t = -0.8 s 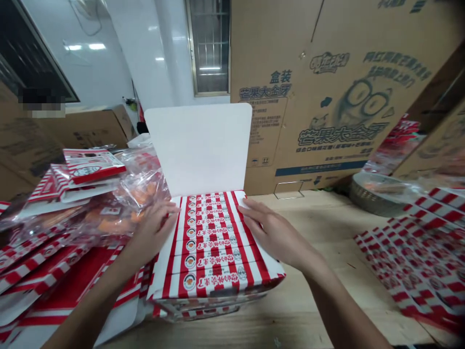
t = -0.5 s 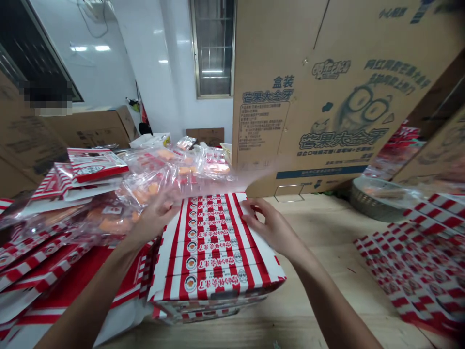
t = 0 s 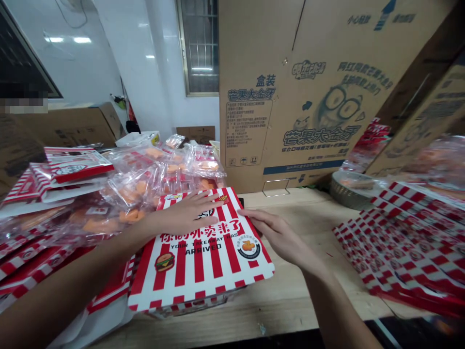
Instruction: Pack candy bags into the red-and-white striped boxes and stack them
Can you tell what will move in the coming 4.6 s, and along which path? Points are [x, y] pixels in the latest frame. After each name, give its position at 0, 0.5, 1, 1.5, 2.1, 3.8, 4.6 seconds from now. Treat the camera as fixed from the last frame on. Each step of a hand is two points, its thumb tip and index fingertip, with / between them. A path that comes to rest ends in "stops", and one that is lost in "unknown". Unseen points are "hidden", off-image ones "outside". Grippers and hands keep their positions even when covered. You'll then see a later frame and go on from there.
red-and-white striped box with lid: [201, 250] [201, 241] [201, 240] [201, 242] [207, 239] [183, 241] [187, 234]
left hand: [221, 221]/[230, 205] [146, 262]/[149, 227] [153, 273]/[163, 259] [142, 288]/[148, 268] [144, 288]/[152, 284] [153, 270]/[155, 273] [172, 275]/[188, 261]
right hand: [251, 219]/[236, 214] [248, 258]/[242, 224] [252, 260]/[242, 246] [259, 271]/[248, 253] [195, 287]/[179, 285] [242, 222]/[240, 227] [199, 257]/[228, 229]

